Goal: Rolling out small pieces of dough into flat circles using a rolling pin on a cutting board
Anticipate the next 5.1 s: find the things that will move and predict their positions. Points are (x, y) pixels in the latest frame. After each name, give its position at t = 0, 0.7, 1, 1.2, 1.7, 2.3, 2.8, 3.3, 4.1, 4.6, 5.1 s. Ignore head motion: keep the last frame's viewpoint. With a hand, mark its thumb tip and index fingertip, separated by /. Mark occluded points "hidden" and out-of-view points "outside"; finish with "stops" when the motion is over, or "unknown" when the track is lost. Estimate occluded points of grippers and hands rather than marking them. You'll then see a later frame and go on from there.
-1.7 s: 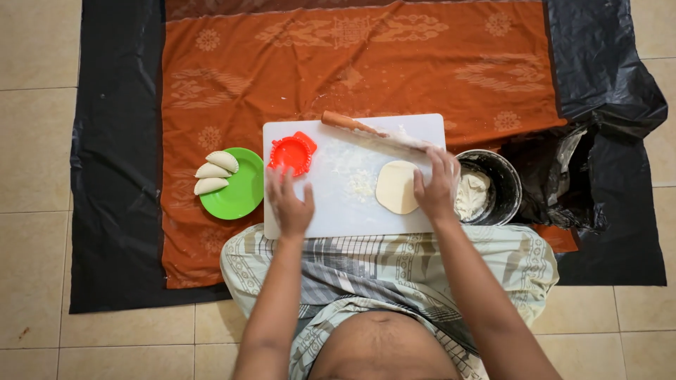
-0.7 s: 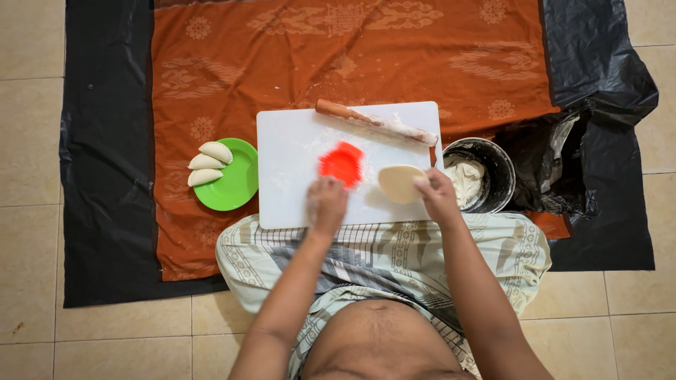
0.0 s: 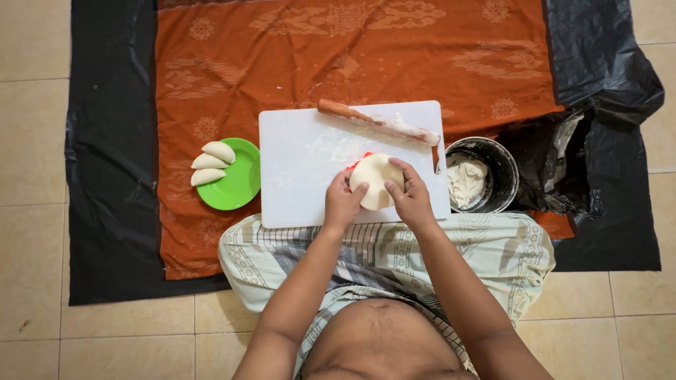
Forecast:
red plastic dumpling mold: (368, 175) (368, 179) (369, 179) (368, 179) (368, 182) (364, 208) (364, 209) (368, 212) (375, 212) (378, 206) (376, 200)
round dough wrapper: (376, 180) (366, 177) (368, 177) (368, 177) (368, 179) (362, 208) (370, 216) (373, 220) (380, 221) (379, 209) (376, 202)
left hand: (366, 183)/(356, 172) (352, 181)/(343, 168) (348, 181)/(338, 168) (342, 180)/(332, 167) (361, 180)/(340, 173) (353, 197)/(349, 188) (364, 210)/(360, 198) (371, 211)/(365, 196) (373, 212)/(369, 200) (371, 208)/(356, 194) (377, 216)/(353, 187)
right hand: (389, 184)/(394, 158) (383, 184)/(388, 172) (386, 182)/(393, 170) (385, 182)/(397, 170) (381, 191)/(395, 175) (375, 216)/(398, 188) (372, 206)/(377, 192) (378, 205)/(378, 193) (384, 208)/(393, 182) (388, 212)/(401, 183) (382, 218)/(402, 182)

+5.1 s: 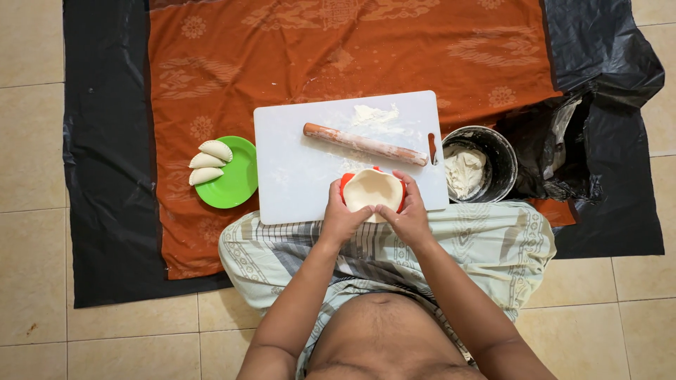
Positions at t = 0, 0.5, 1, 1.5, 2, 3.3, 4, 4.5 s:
red plastic dumpling mold: (373, 191) (372, 200) (376, 203) (377, 205) (378, 206) (379, 203) (385, 215) (388, 211)
round dough wrapper: (373, 193) (371, 204) (376, 209) (381, 215) (379, 216) (380, 203) (385, 210) (388, 206)
left hand: (374, 207)/(350, 179) (364, 196)/(356, 185) (367, 195)/(366, 189) (371, 203)/(372, 192) (372, 205)/(370, 193) (342, 196)/(356, 190) (395, 228)/(381, 204) (396, 218)/(385, 206)
right hand: (380, 210)/(399, 173) (384, 213)/(391, 174) (387, 207)/(390, 180) (377, 207)/(388, 186) (383, 203)/(388, 192) (403, 201)/(402, 181) (422, 191)/(392, 199) (430, 177)/(400, 200)

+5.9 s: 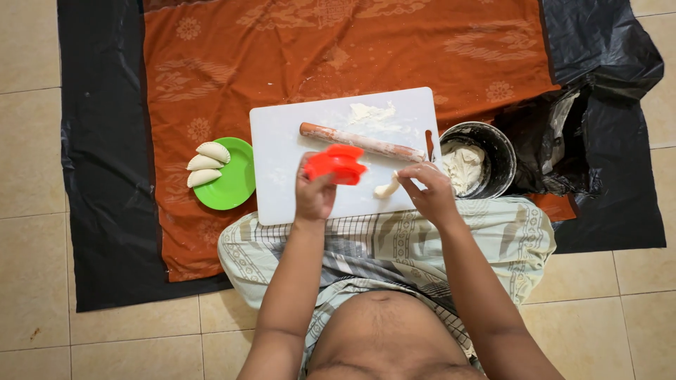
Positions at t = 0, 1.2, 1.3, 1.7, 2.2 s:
red plastic dumpling mold: (335, 166) (379, 183) (387, 181) (377, 181) (373, 183)
round dough wrapper: hidden (382, 182) (387, 181) (369, 185) (365, 191)
strip of excess dough: (388, 187) (401, 171) stops
left hand: (337, 168)/(323, 156) (370, 200)/(347, 170) (361, 195)/(341, 173) (372, 187)/(359, 172) (368, 184)/(365, 178)
right hand: (399, 177)/(397, 176) (392, 184)/(397, 190) (408, 175)/(410, 182) (387, 185)/(391, 186) (388, 187)/(388, 185)

